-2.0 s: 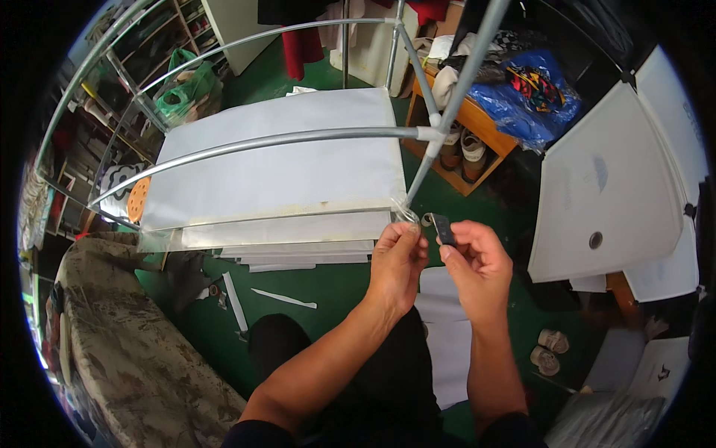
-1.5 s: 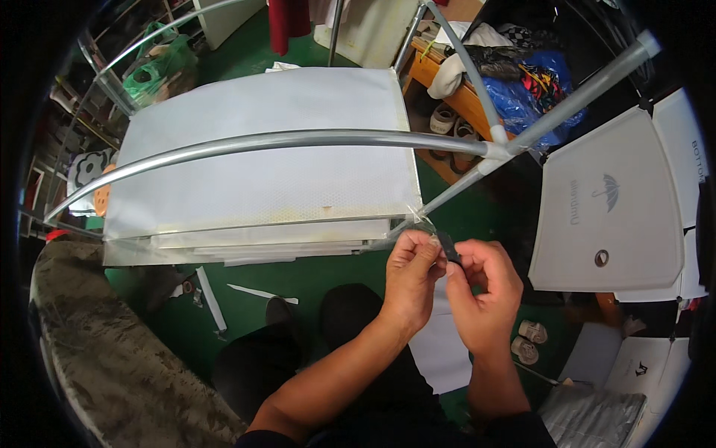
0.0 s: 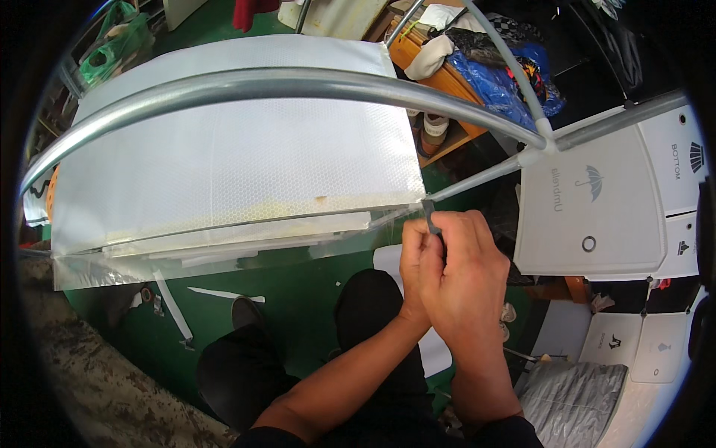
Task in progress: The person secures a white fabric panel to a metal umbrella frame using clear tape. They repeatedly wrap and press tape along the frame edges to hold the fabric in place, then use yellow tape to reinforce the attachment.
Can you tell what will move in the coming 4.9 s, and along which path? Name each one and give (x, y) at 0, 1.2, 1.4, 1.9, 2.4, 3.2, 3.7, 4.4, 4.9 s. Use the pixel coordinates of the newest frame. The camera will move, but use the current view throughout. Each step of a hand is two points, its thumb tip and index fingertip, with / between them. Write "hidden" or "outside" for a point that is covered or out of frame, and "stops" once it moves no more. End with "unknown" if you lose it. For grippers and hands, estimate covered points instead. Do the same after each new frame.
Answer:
small dark cutting blade: (431, 217) (436, 255) (466, 250) (483, 231) (424, 257) (375, 277) hidden hidden hidden
long strip of clear tape: (233, 244) (239, 247) (246, 245) (246, 245) (246, 245) (246, 245) (246, 245) (253, 247) (248, 250)
short scrap of clear tape: hidden (434, 222) (432, 215) (438, 219) (510, 238) (494, 164) (478, 164) stops
left hand: (442, 239)/(442, 235) (449, 238)/(437, 234) (444, 224)/(438, 228) (447, 228)/(444, 229) (505, 262)/(503, 261) (462, 176)/(449, 183) (446, 187)/(424, 155) (230, 243)/(246, 237) (219, 245)/(220, 251)
right hand: (436, 237)/(440, 224) (446, 271)/(446, 250) (472, 277)/(477, 249) (487, 250)/(494, 230) (450, 255)/(454, 243) (376, 280)/(379, 270) (371, 293)/(372, 287) (397, 217)/(389, 223) (406, 221)/(396, 229)

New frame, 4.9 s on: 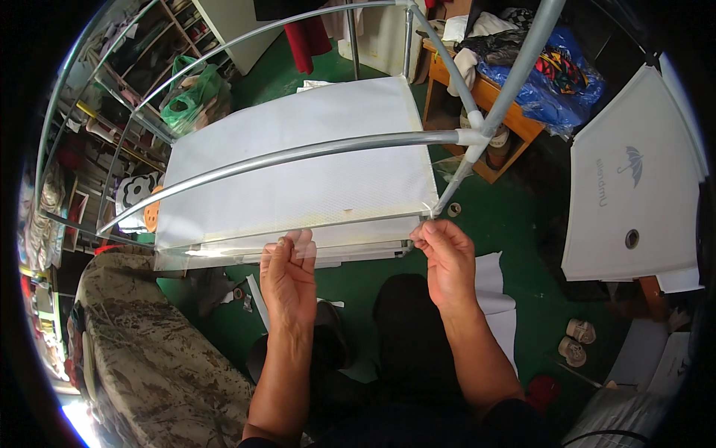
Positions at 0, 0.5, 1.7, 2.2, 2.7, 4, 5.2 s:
long strip of clear tape: (289, 241) (289, 242) (288, 239) (287, 239) (283, 240) (280, 238) (273, 241)
left hand: (282, 243)/(282, 247) (282, 241)/(284, 251) (379, 242)/(377, 216) (381, 275)/(371, 272) (367, 229)/(365, 242) (366, 221)/(362, 230) (370, 221)/(367, 225)
right hand: (429, 226)/(422, 233) (427, 223)/(419, 231) (424, 220)/(426, 236) (426, 219)/(427, 236) (429, 218)/(429, 236) (425, 213)/(428, 229) (416, 211)/(402, 204)

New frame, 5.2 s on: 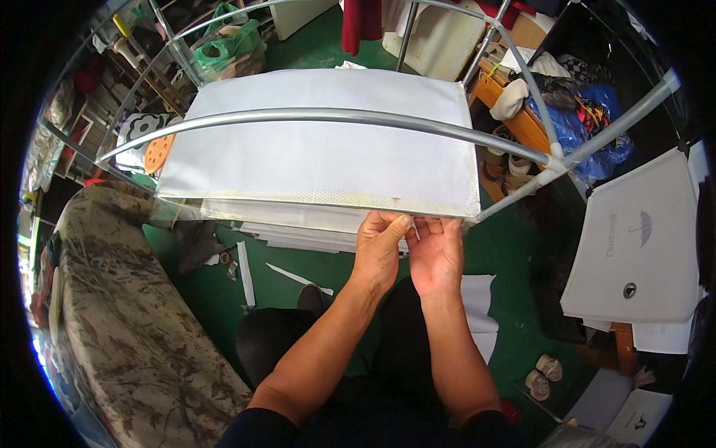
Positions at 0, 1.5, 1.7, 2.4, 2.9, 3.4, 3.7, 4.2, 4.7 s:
long strip of clear tape: (311, 213) (275, 209) (270, 210) (248, 203) (249, 203) (246, 197) (233, 201) (227, 197) (217, 197)
left hand: (407, 218)/(402, 221) (313, 205)/(313, 212) (314, 205)/(315, 212) (218, 207)/(225, 206) (218, 207)/(224, 214) (218, 196)/(226, 204) (221, 198)/(228, 205) (222, 199)/(233, 198) (192, 190)/(195, 195)
right hand: (455, 219)/(440, 208) (432, 218)/(423, 210) (382, 220)/(371, 204) (345, 203)/(344, 210) (353, 209)/(353, 215) (356, 201)/(348, 202) (302, 266)/(303, 264) (234, 195)/(221, 193) (237, 195)/(225, 195)

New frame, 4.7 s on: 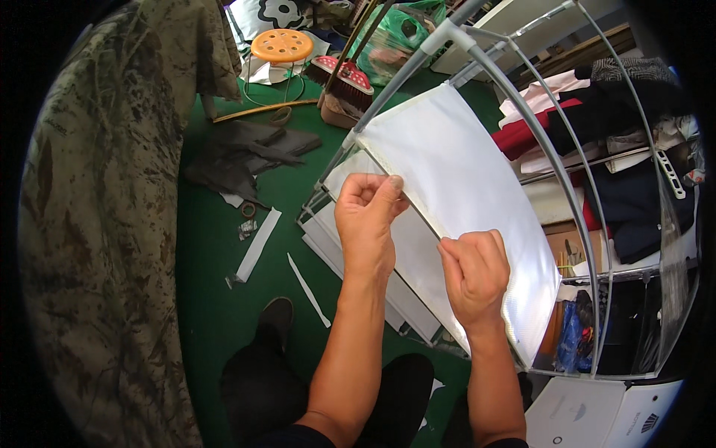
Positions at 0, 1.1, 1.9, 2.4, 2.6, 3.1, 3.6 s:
long strip of clear tape: (427, 227) (421, 226) (416, 218) stops
left hand: (394, 178)/(386, 184) (372, 171)/(379, 182) (364, 176)/(377, 178) (363, 172)/(378, 184) (362, 171)/(378, 185) (355, 171)/(373, 190) (353, 172)/(366, 172)
right hand: (447, 248)/(450, 245) (406, 207)/(402, 185) (433, 186)/(422, 161) (436, 186)/(428, 160) (436, 185)/(430, 160) (454, 206)/(447, 175) (528, 122)/(516, 83)

